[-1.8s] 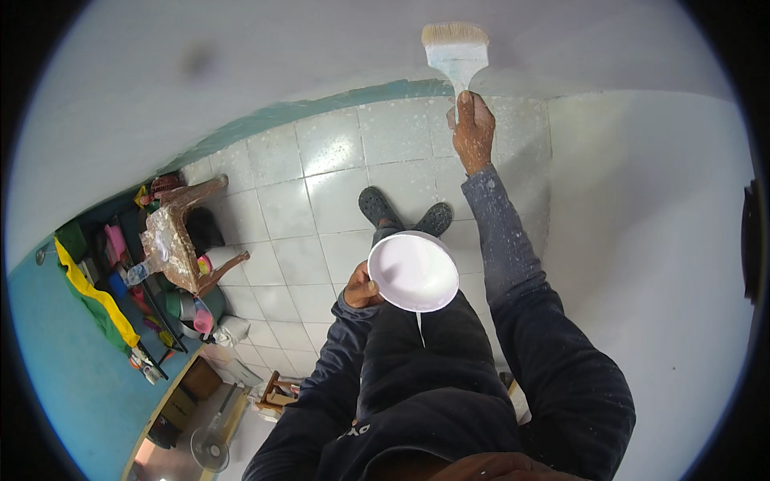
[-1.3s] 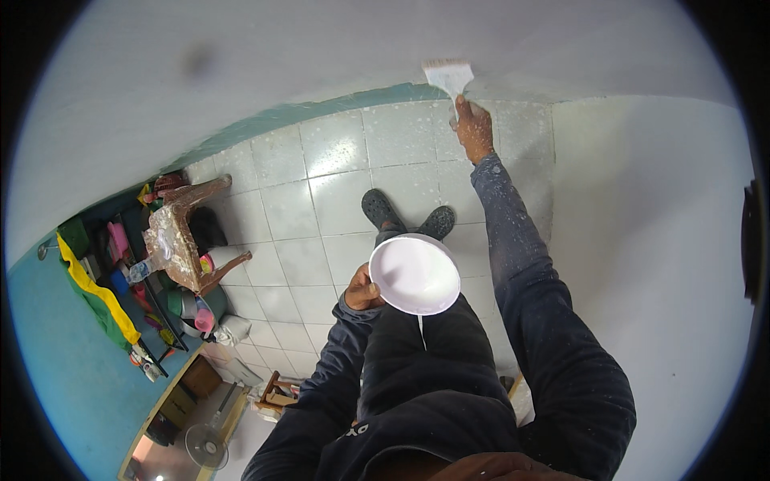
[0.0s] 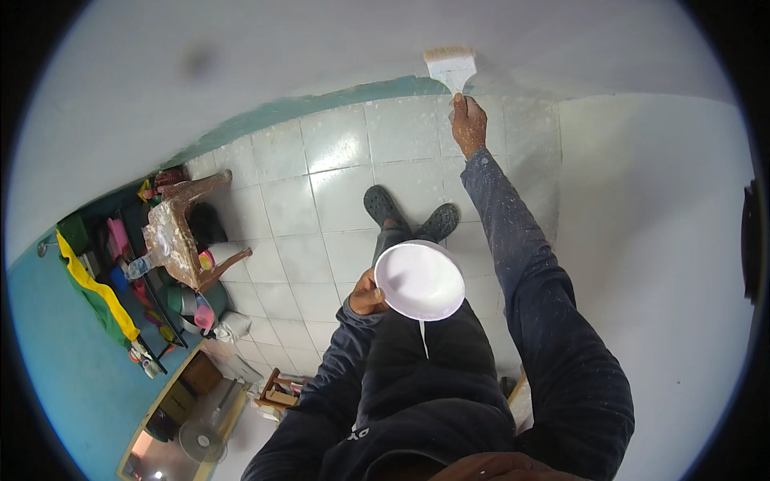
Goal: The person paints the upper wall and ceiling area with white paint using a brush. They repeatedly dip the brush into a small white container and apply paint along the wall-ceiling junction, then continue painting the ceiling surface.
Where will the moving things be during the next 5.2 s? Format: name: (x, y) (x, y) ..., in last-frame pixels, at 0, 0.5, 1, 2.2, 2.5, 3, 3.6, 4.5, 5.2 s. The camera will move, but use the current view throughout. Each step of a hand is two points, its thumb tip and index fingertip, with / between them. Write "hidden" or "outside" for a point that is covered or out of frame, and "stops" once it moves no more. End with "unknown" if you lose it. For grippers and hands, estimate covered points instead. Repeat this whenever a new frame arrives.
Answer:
wide white paintbrush: (454, 76) (460, 74) (445, 81) (442, 67) (440, 67) (436, 69) (430, 62) (432, 65) (433, 73)
left hand: (382, 290)/(401, 269) (382, 290)/(398, 267) (377, 287)/(396, 264) (376, 288)/(395, 255) stops
right hand: (457, 96)/(455, 107) (465, 97)/(454, 111) (447, 87)/(450, 112) (449, 91)/(444, 107) (447, 84)/(442, 107) (440, 91)/(436, 101) (436, 89)/(426, 101) (434, 87)/(434, 96) (436, 91)/(428, 109)

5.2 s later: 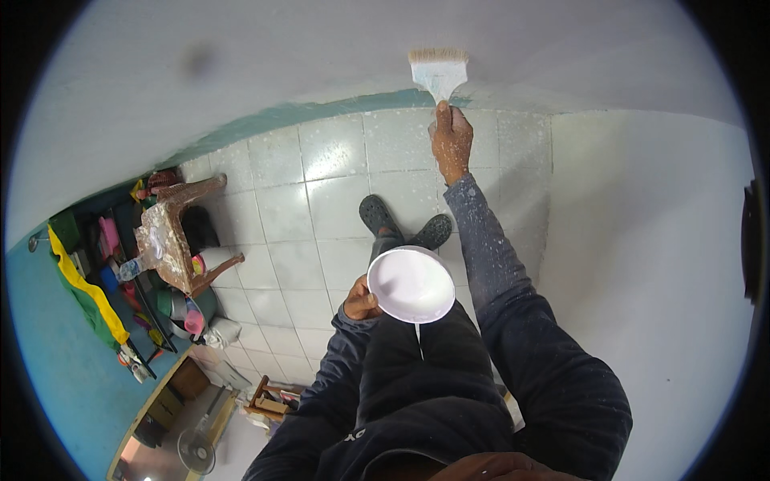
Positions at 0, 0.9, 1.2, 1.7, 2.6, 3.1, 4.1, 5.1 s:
wide white paintbrush: (440, 82) (438, 86) (433, 87) (438, 92) (437, 109) (435, 80) (424, 99) (429, 79)
right hand: (443, 101)/(434, 120) (438, 108)/(437, 117) (433, 101)/(432, 118) (440, 112)/(435, 122) (440, 119)/(445, 140) (441, 107)/(429, 119) (421, 110)/(428, 124) (435, 104)/(431, 125)

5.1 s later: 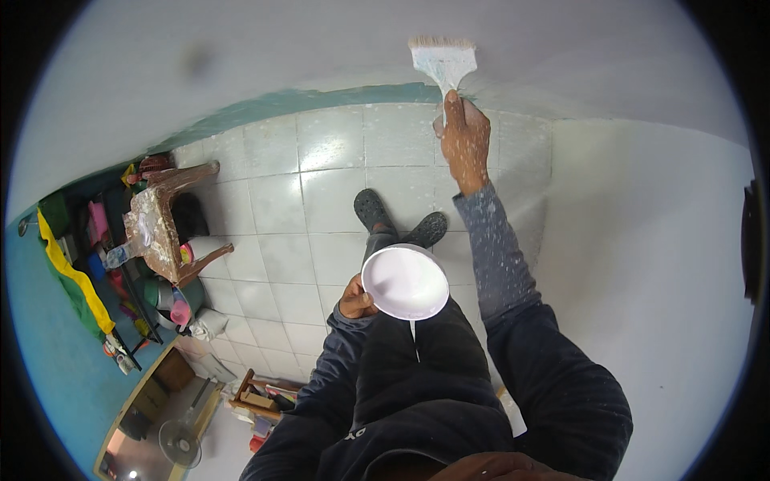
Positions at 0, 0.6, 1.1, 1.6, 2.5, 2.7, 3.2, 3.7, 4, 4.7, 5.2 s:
wide white paintbrush: (445, 70) (433, 96) (451, 78) (457, 73) (453, 74) (443, 93) (447, 76) (434, 80) (435, 73) (438, 76) (432, 84)
right hand: (450, 97)/(443, 121) (436, 111)/(433, 130) (451, 101)/(442, 113) (459, 105)/(448, 120) (453, 104)/(439, 117) (443, 109)/(442, 122) (448, 105)/(437, 117) (434, 93)/(435, 116) (438, 101)/(427, 115) (436, 104)/(427, 115) (432, 94)/(428, 113)

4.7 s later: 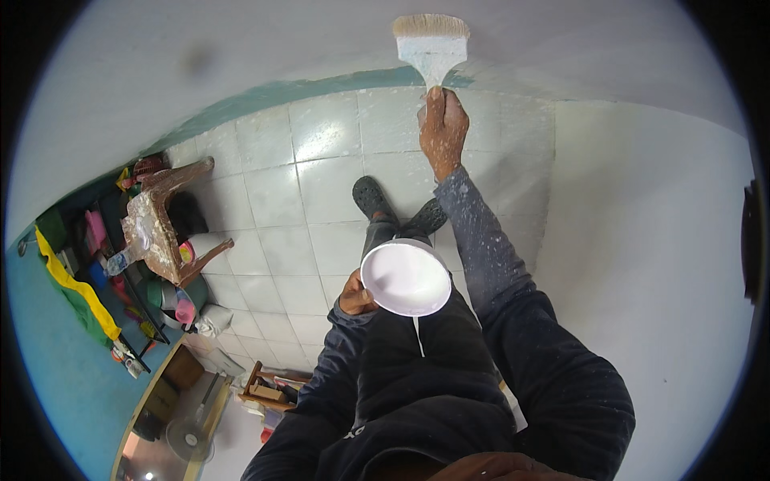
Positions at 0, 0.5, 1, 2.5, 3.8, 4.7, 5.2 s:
wide white paintbrush: (432, 61) (426, 69) (428, 65) (478, 108) (470, 119) (453, 126) (433, 124)
small white paint container: (405, 278) (404, 277) (403, 274) (397, 284) (376, 261) (378, 272) (378, 275)
left hand: (368, 292)/(384, 265) (369, 290)/(383, 263) (367, 288)/(383, 257) (361, 295)/(375, 264) (347, 276)/(357, 246) (349, 286)/(359, 258) (348, 289)/(357, 258)
right hand: (432, 91)/(423, 102) (427, 80)/(424, 100) (434, 88)/(429, 102) (480, 136)/(464, 142) (470, 155)/(452, 158) (454, 159)/(440, 163) (431, 135)/(437, 144)

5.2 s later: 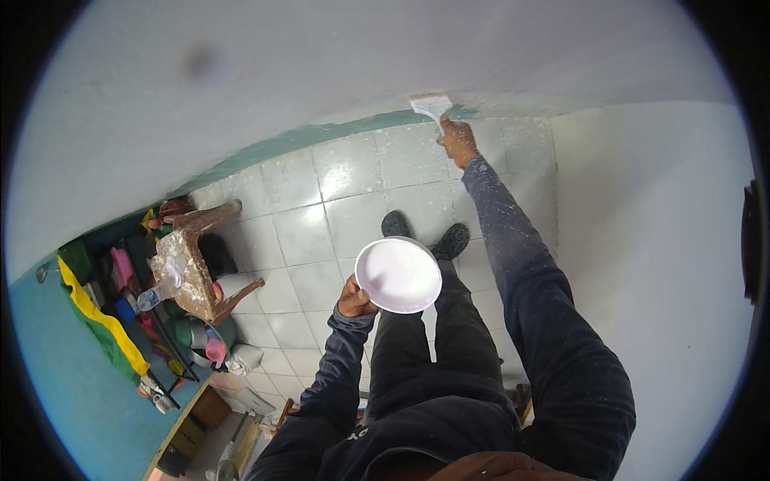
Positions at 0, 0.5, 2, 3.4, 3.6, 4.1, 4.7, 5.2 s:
wide white paintbrush: (433, 109) (436, 105) (620, 73) (336, 309) (289, 203) (213, 125) (211, 61) (246, 51)
small white paint container: (398, 275) (405, 278) (422, 194) (395, 204) (357, 172) (297, 132) (327, 118) (325, 113)
left hand: (363, 291)/(375, 262) (370, 294)/(382, 269) (373, 241)/(397, 198) (315, 245)/(361, 207) (278, 213)/(325, 183) (236, 184)/(280, 151) (252, 165)/(295, 140) (252, 173)/(299, 137)
right hand: (433, 120)/(443, 131) (441, 123)/(440, 136) (646, 229)/(638, 167) (304, 346)/(342, 186) (253, 284)/(307, 153) (180, 185)/(245, 98) (166, 120)/(235, 45) (205, 122)/(310, 49)

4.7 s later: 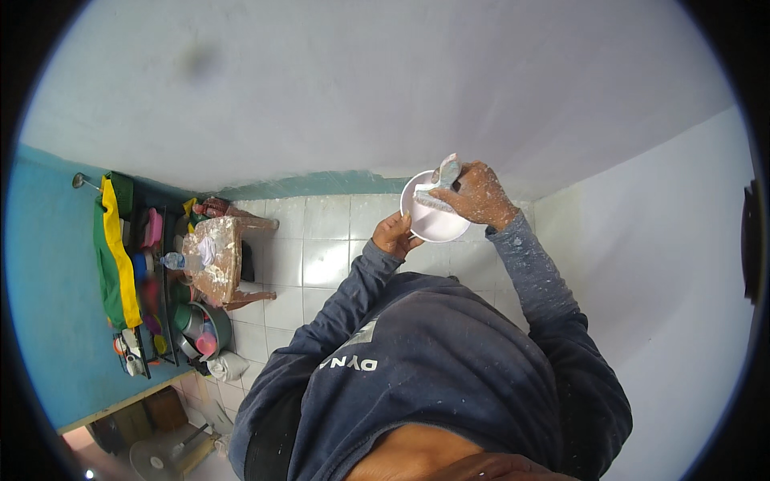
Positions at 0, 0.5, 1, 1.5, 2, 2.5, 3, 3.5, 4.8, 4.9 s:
wide white paintbrush: (440, 184) (445, 185) (444, 186) (443, 175) (440, 178) (444, 186) (444, 191) (468, 186) (462, 200) (459, 198)
left hand: (405, 212)/(417, 210) (408, 215)/(422, 210) (412, 210)/(422, 206) (406, 209)/(416, 202) (407, 209)/(418, 204) (409, 213)/(418, 207) (414, 219)/(423, 213) (411, 221)/(421, 215) (413, 231)/(417, 227) (408, 229)/(415, 225)
right hand: (431, 191)/(440, 180) (437, 196)/(453, 190) (439, 190)/(451, 183) (435, 183)/(443, 172) (434, 184)/(442, 174) (435, 190)/(443, 180) (436, 198)/(445, 183) (460, 184)/(471, 179) (457, 207)/(467, 198) (454, 204)/(463, 195)

